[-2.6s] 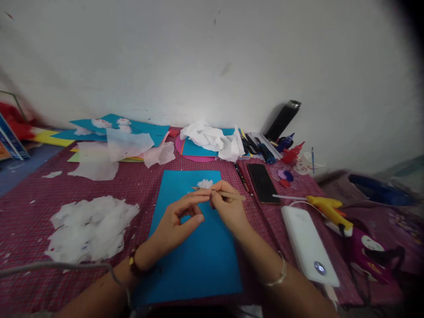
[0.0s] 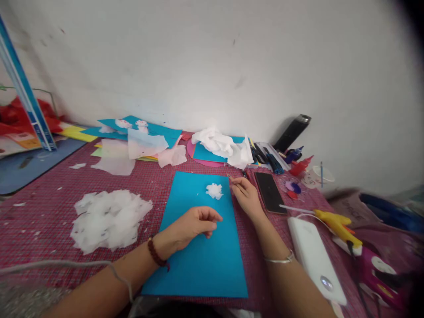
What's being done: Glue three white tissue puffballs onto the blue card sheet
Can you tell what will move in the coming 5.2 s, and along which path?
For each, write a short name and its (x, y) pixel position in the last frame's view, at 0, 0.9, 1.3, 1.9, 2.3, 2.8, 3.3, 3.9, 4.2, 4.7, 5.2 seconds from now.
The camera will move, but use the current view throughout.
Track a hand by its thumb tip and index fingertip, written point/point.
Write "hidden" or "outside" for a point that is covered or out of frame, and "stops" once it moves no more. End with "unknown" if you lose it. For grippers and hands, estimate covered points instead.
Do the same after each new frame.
left hand: (220, 228)/(220, 223) (194, 172)/(185, 189) (211, 190)/(213, 189) (207, 192)/(210, 190) (207, 192)/(210, 190) (205, 191)/(208, 189) (204, 190)/(206, 188) (204, 190)/(207, 189) (206, 192)/(207, 191) (184, 168)/(186, 189) (226, 220)/(213, 222)
right hand: (233, 186)/(233, 185) (241, 179)/(232, 181) (246, 177)/(241, 187) (237, 180)/(230, 185) (237, 180)/(231, 186) (238, 181)/(232, 185) (247, 178)/(240, 184) (246, 177)/(240, 185) (240, 179)/(235, 186) (244, 179)/(239, 182) (241, 180)/(239, 177)

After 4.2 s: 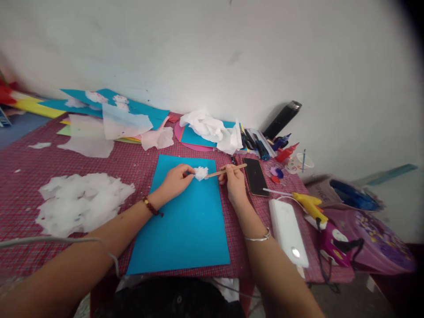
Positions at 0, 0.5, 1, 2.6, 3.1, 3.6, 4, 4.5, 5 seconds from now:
wooden craft stick tool: (226, 171) (231, 169) (234, 167) (230, 166) (227, 196) stops
left hand: (193, 176)/(195, 176) (169, 151)/(171, 173) (211, 203)/(198, 205) (98, 201)/(115, 192) unknown
right hand: (228, 164)/(222, 170) (231, 164)/(226, 167) (228, 165)/(226, 162) (228, 164)/(223, 164) (230, 201)/(220, 193) (325, 228)/(319, 212) (310, 208)/(313, 204) unknown

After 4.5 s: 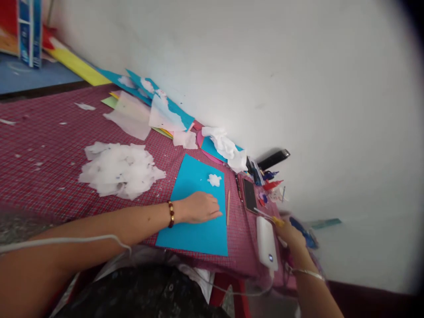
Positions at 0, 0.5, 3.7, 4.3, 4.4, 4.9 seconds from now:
left hand: (220, 216)/(211, 214) (221, 227)/(209, 224) unknown

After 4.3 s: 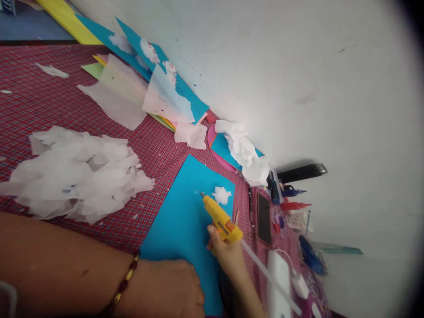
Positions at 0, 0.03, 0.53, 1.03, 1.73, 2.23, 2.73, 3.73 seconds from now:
yellow hot glue gun: (223, 221) (222, 221) (224, 221) (222, 218) (223, 220) (221, 217) (227, 221) (233, 246)
right hand: (208, 226)/(211, 230) (208, 226)/(211, 230) (210, 227)/(209, 232) (211, 224)/(207, 225) (211, 225)/(208, 227) (212, 223)/(208, 221) (214, 225)/(211, 232) (260, 306)/(221, 270)

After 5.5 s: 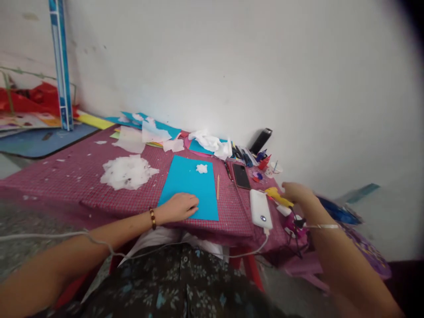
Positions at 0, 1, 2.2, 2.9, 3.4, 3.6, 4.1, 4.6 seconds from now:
wooden craft stick tool: (218, 186) (221, 179) (200, 149) (194, 156) (198, 152) (204, 149) (211, 154) (212, 154)
small white tissue piece: hidden hidden hidden hidden hidden hidden (154, 172) (161, 163)
left hand: (198, 210)/(192, 212) (154, 174)/(153, 175) (183, 168)/(183, 170) (183, 169)/(183, 173) (184, 171)/(185, 174) (178, 162)/(185, 164) (153, 168)/(156, 169) (159, 162)/(157, 161)
right hand: (280, 193)/(281, 191) (218, 173)/(219, 172) (193, 154)/(193, 156) (190, 162)/(189, 165) (192, 158)/(191, 161) (199, 152)/(199, 156) (204, 155)/(205, 156) (204, 155)/(204, 155)

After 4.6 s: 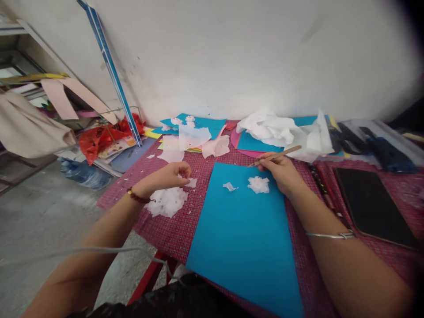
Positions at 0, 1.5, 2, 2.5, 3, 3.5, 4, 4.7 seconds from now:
wooden craft stick tool: (276, 156) (255, 188) (258, 184) (269, 192) (257, 191) (253, 189) (254, 187) (256, 194)
small white tissue piece: hidden (223, 178) (227, 181) (234, 190) (233, 189) (230, 188) stops
small white tissue piece: (191, 183) (199, 196) stops
left hand: (189, 182)/(186, 181) (226, 177)/(225, 179) (227, 182)/(230, 175) (233, 185)/(232, 187) (230, 183)/(231, 186) (221, 171)/(223, 174) (213, 176)/(216, 180) (194, 194)/(207, 194)
right hand: (259, 160)/(261, 159) (244, 186)/(240, 187) (246, 181)/(241, 181) (254, 187)/(248, 187) (247, 189)/(242, 188) (243, 187)/(238, 187) (244, 184)/(242, 185) (243, 191)/(239, 189)

